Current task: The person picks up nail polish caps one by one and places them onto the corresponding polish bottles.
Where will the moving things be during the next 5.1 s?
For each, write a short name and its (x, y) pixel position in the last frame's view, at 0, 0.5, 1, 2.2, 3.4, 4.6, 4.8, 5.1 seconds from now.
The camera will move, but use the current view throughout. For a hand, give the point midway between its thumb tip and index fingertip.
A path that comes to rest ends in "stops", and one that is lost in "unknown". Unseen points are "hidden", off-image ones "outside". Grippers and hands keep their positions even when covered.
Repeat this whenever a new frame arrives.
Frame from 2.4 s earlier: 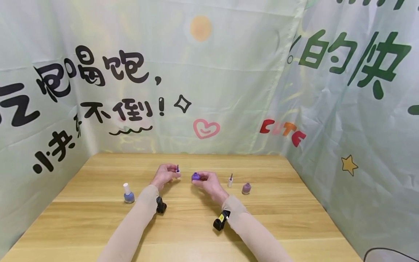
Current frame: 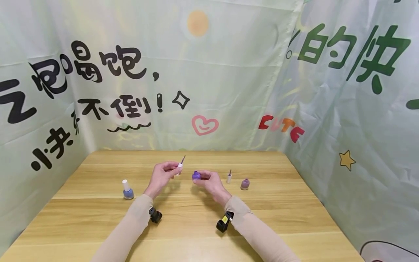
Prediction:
white nail polish cap with brush: (180, 167) (180, 164) (178, 160) (176, 157) (183, 159) stops
left hand: (184, 167) (183, 163) (183, 160) (180, 156) (186, 157) stops

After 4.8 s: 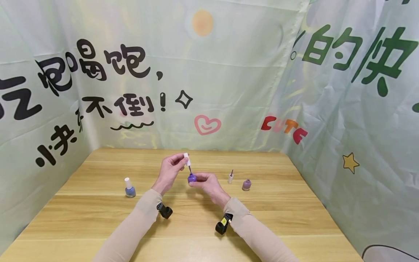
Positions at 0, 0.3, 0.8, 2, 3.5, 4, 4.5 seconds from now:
white nail polish cap with brush: (187, 159) (187, 160) (187, 160) (189, 162) (190, 165) stops
left hand: (190, 157) (190, 158) (190, 158) (192, 160) (194, 163) stops

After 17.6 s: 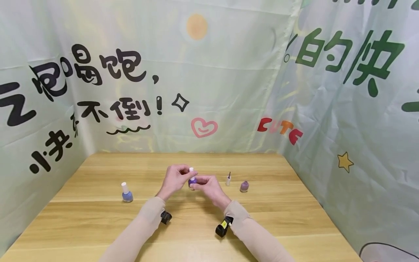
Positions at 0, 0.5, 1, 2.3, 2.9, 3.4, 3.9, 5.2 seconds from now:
violet nail polish bottle: (192, 182) (191, 182) (189, 178) (192, 176) stops
left hand: (198, 174) (197, 174) (194, 169) (185, 177) (183, 179) (185, 178) (185, 178) (194, 181)
right hand: (193, 183) (192, 183) (190, 179) (193, 176) (192, 176) (192, 175) (194, 174) (211, 175)

